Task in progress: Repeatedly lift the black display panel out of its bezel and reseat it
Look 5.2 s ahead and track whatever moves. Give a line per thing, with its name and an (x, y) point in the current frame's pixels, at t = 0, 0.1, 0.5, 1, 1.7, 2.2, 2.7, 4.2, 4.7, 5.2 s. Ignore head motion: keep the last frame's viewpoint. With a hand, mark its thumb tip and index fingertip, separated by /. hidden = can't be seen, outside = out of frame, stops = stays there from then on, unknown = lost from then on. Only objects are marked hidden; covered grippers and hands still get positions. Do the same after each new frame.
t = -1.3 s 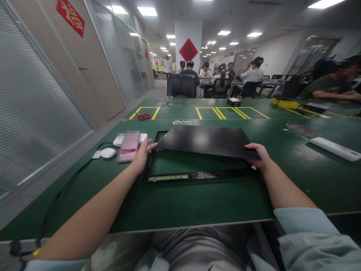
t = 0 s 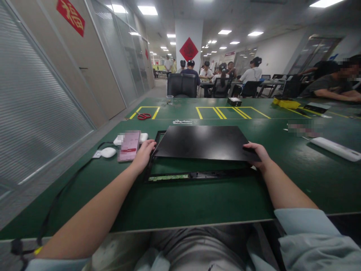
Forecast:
black display panel: (205, 142) (205, 142) (206, 139) (204, 129) (201, 134) (199, 144) stops
left hand: (154, 142)/(155, 142) (155, 143)/(156, 142) (159, 146)/(157, 143) (157, 145)/(149, 138) (159, 146)/(154, 142) (163, 151)/(158, 144) stops
right hand: (243, 147)/(241, 142) (243, 147)/(240, 140) (243, 146)/(240, 136) (243, 147)/(246, 133) (241, 146)/(243, 136) (238, 149)/(238, 141) stops

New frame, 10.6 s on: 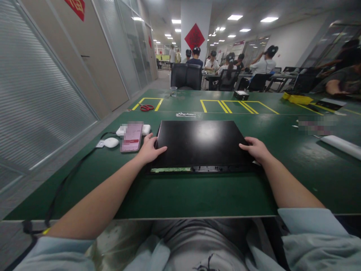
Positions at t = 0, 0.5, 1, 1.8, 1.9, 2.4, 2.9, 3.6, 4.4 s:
left hand: (167, 149)/(161, 142) (166, 149)/(160, 142) (166, 149)/(160, 142) (166, 148)/(160, 141) (165, 148)/(160, 140) (161, 146)/(159, 139) (160, 146)/(157, 133) (157, 141)/(151, 128) (160, 138)/(158, 134)
right hand: (236, 145)/(240, 141) (237, 145)/(240, 141) (238, 146)/(241, 142) (240, 145)/(238, 142) (241, 144)/(239, 140) (243, 145)/(242, 141) stops

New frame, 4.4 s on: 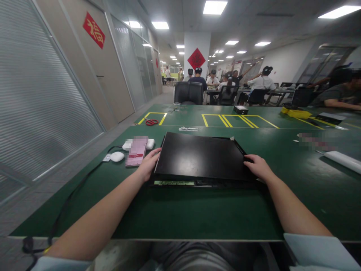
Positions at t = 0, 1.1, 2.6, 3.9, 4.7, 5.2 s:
black display panel: (202, 157) (201, 157) (200, 154) (204, 146) (249, 145) (276, 145)
left hand: (164, 153)/(162, 148) (169, 156)/(168, 154) (165, 154)/(166, 148) (156, 147)/(159, 149) (169, 165)/(171, 157) (169, 166)/(171, 160)
right hand: (244, 162)/(242, 158) (244, 161)/(242, 157) (243, 160)/(240, 156) (256, 152)/(250, 139) unknown

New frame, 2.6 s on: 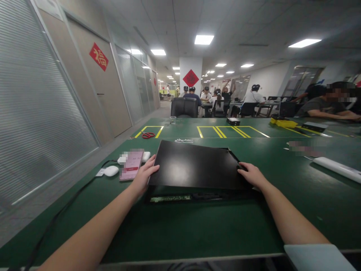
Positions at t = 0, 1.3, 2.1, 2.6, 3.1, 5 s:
black display panel: (196, 165) (199, 157) (241, 154) (267, 153) (266, 155) (256, 151)
left hand: (161, 166)/(162, 160) (152, 159)/(155, 161) (165, 178)/(167, 170) (166, 179)/(168, 172) (165, 179)/(168, 173) (165, 175)/(166, 166)
right hand: (239, 170)/(236, 166) (249, 161)/(242, 148) unknown

